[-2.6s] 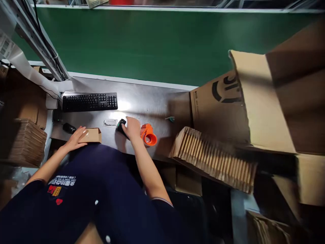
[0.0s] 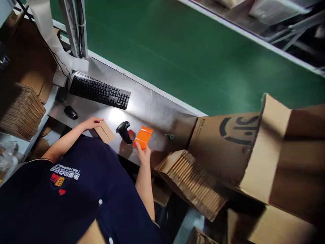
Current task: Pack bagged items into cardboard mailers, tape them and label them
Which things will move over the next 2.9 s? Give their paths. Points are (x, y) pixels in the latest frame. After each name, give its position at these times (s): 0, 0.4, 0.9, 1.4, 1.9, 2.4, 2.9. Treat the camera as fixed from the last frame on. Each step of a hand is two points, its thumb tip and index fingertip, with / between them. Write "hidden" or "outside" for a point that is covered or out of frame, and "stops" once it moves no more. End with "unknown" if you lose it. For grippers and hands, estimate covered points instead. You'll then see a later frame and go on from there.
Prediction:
orange tape dispenser: hidden (107, 132) (107, 135) (109, 135) (108, 135) (116, 142) (119, 146)
left hand: (102, 125)/(104, 121) (104, 125)/(105, 124) (99, 122)/(98, 125) unknown

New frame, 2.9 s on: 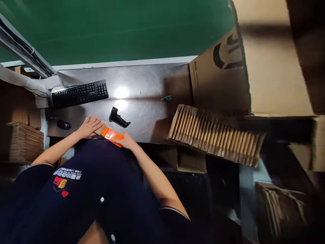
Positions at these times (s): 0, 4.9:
left hand: (97, 134)/(103, 124) outside

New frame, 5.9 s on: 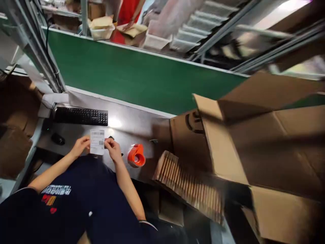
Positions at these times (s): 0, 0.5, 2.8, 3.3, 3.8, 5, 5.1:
white shipping label: (97, 142) (92, 146) hidden hidden hidden hidden hidden
left hand: (89, 144)/(90, 144) (87, 146)/(86, 149) (96, 161)/(102, 158) (217, 148)/(253, 141) (230, 181)/(234, 170) (88, 132)/(85, 138) (80, 133)/(81, 136)

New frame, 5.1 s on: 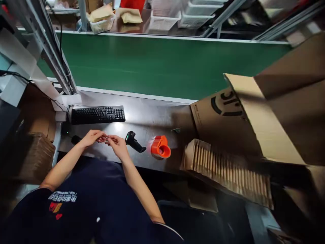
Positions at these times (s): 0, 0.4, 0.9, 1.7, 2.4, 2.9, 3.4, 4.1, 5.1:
clear bag with dark parts: (105, 139) (103, 138) (108, 136) (107, 140) (105, 142) (99, 136) (92, 130) stops
left hand: (105, 132)/(104, 135) (104, 138)/(102, 138) (105, 137)/(102, 133) (104, 141)/(103, 144) (108, 148)/(110, 137) (99, 139)/(99, 135) (106, 140)/(106, 138) (107, 144)/(110, 141) (108, 152)/(113, 145)
right hand: (104, 138)/(105, 137) (111, 135)/(113, 135) (111, 140)/(114, 142) (110, 141)/(111, 143) (108, 142)/(110, 143) (113, 138)/(118, 138) (111, 138)/(114, 137) unknown

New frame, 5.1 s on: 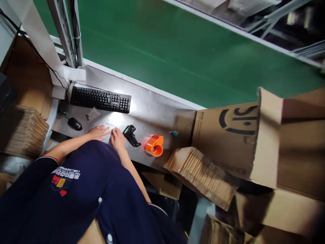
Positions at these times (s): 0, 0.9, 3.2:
black barcode scanner: (131, 136) (117, 136) (136, 130)
clear bag with white barcode sticker: (109, 130) (107, 127) (104, 118)
right hand: (112, 136)/(112, 129) (110, 130)/(113, 134) (106, 120)/(105, 114)

